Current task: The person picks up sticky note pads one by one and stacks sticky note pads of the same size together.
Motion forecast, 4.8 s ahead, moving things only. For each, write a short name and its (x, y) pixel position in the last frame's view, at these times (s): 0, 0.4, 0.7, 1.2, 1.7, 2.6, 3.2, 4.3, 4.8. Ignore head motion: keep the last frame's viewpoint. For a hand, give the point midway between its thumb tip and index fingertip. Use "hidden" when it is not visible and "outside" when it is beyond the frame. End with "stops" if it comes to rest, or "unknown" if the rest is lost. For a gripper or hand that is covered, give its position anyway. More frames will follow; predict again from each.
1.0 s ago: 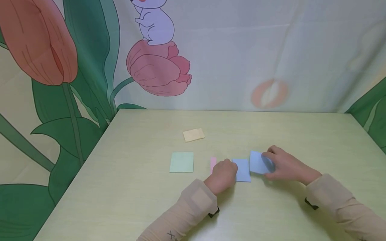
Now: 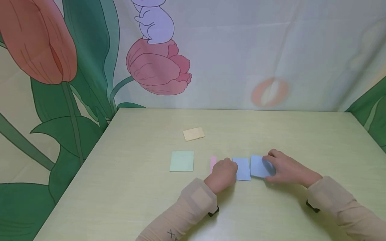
blue square sticky note pad: (262, 167) (261, 166) (260, 165) (258, 164) (254, 163) (248, 161) (240, 160) (223, 155) (216, 154)
left hand: (222, 169) (221, 169) (221, 171) (219, 168) (206, 158) (186, 154) (176, 158) (172, 161) (172, 161)
right hand: (252, 164) (251, 163) (250, 161) (249, 160) (246, 160) (240, 159) (233, 157) (219, 154) (212, 153)

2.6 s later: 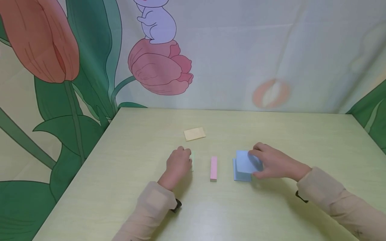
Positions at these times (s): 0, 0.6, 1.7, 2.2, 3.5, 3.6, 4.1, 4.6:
blue square sticky note pad: (248, 162) (240, 160) (223, 155) (216, 155) (201, 157) (200, 158) (195, 160) (191, 161)
left hand: (186, 154) (176, 158) (172, 160) (173, 161) (169, 159) stops
right hand: (241, 159) (234, 158) (219, 154) (212, 154) (198, 155) (197, 155) (193, 158) (189, 159)

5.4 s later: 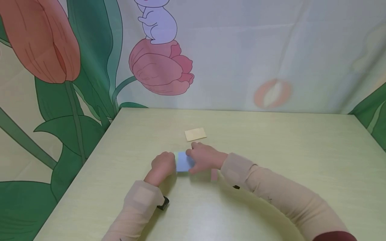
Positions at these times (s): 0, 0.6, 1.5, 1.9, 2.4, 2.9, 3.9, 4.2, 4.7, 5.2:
left hand: (170, 160) (170, 160) (170, 160) (170, 160) (170, 160) (170, 160) (168, 157) (171, 149) (171, 148) (170, 152)
right hand: (186, 159) (183, 158) (183, 161) (183, 162) (182, 159) (182, 159) (192, 145) stops

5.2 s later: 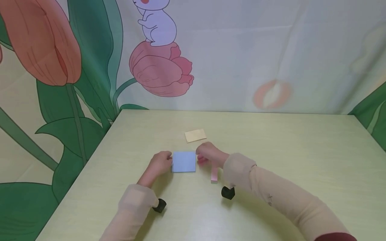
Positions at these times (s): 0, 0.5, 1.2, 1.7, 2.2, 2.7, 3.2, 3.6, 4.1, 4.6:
left hand: (170, 153) (170, 155) (171, 156) (173, 162) stops
right hand: (192, 149) (192, 154) (192, 150) (187, 144) (184, 145) stops

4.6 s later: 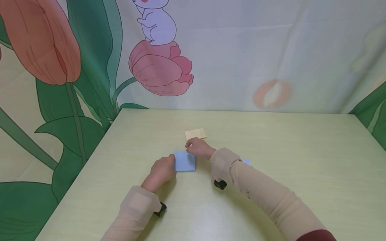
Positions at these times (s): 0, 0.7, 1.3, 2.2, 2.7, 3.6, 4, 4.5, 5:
left hand: (172, 160) (171, 161) (170, 166) (170, 167) (169, 170) (175, 157) (180, 143) (184, 136) (185, 134)
right hand: (184, 146) (184, 146) (187, 139) (190, 135) (196, 140) (200, 139) (200, 132) stops

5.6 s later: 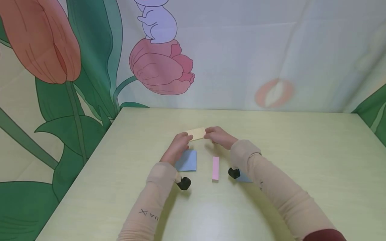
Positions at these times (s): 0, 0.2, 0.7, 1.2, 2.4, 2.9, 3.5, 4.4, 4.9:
pale yellow rectangular sticky note pad: (197, 134) (197, 134) (201, 137) (203, 138) (207, 139) (210, 141) (211, 142) stops
left hand: (186, 133) (186, 134) (190, 135) (189, 135) (192, 143) (192, 144) (195, 147) (198, 143) (198, 144)
right hand: (199, 132) (199, 132) (203, 132) (211, 131) (211, 133) (213, 134) (213, 134) (214, 139) (214, 139)

